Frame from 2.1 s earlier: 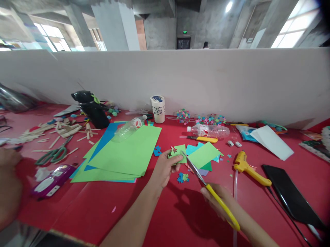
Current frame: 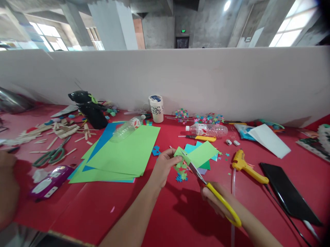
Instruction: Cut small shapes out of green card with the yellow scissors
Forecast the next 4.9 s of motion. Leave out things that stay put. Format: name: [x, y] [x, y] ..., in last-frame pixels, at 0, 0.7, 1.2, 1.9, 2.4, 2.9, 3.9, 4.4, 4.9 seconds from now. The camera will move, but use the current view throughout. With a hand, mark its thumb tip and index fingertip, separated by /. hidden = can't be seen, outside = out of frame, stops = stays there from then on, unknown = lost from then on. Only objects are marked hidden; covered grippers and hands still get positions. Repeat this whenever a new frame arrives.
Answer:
green card with star cutouts: [181, 158] [182, 159] [183, 160] [183, 160] [180, 157] [184, 152] [173, 150] stops
left hand: [183, 157]/[181, 158] [182, 155]/[182, 159] [183, 155]/[184, 159] [183, 155]/[184, 158] [181, 155]/[180, 157] [187, 159]/[188, 158] [177, 154]/[176, 155] [178, 154]/[178, 150] [178, 155]/[178, 151]
right hand: [202, 189]/[206, 199] [201, 188]/[202, 202] [198, 189]/[199, 202] [198, 187]/[206, 201] [198, 188]/[207, 201] [198, 186]/[207, 198] [196, 193]/[202, 202] [197, 190]/[201, 201] unknown

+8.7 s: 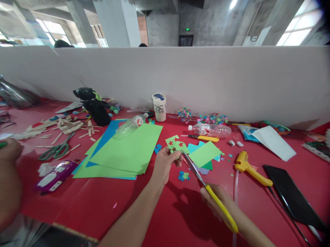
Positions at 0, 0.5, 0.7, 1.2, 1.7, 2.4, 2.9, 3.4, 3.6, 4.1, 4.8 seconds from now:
green card with star cutouts: [176, 145] [177, 145] [177, 145] [176, 145] [176, 150] [177, 152] stops
left hand: [180, 152]/[179, 153] [180, 152]/[178, 153] [180, 152]/[179, 154] [180, 152]/[179, 154] [181, 153]/[179, 153] [184, 154]/[182, 153] [183, 154]/[180, 154] [184, 155]/[182, 155] [184, 155]/[182, 155] [186, 154]/[186, 155] [184, 154]/[183, 154]

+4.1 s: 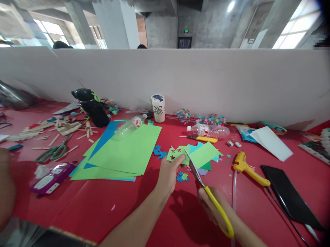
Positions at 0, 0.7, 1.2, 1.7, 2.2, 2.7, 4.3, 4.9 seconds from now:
green card with star cutouts: [178, 154] [177, 153] [174, 149] [175, 146] [178, 143] [179, 144] stops
left hand: [184, 155]/[184, 156] [183, 155]/[181, 155] [179, 153]/[179, 152] [182, 155]/[181, 155] [180, 152]/[179, 153] [181, 152]/[182, 152] [180, 152]/[181, 152] [179, 152]/[180, 154]

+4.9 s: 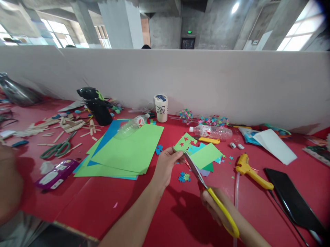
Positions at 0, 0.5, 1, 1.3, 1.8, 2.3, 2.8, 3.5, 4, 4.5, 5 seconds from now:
right hand: [198, 192]/[208, 204] [203, 190]/[208, 206] [199, 190]/[210, 204] [198, 192]/[211, 203] [199, 191]/[210, 203] [203, 189]/[209, 203] [205, 189]/[210, 204] [200, 187]/[208, 202] [197, 192]/[200, 200] [196, 192]/[207, 203] [200, 191]/[206, 203]

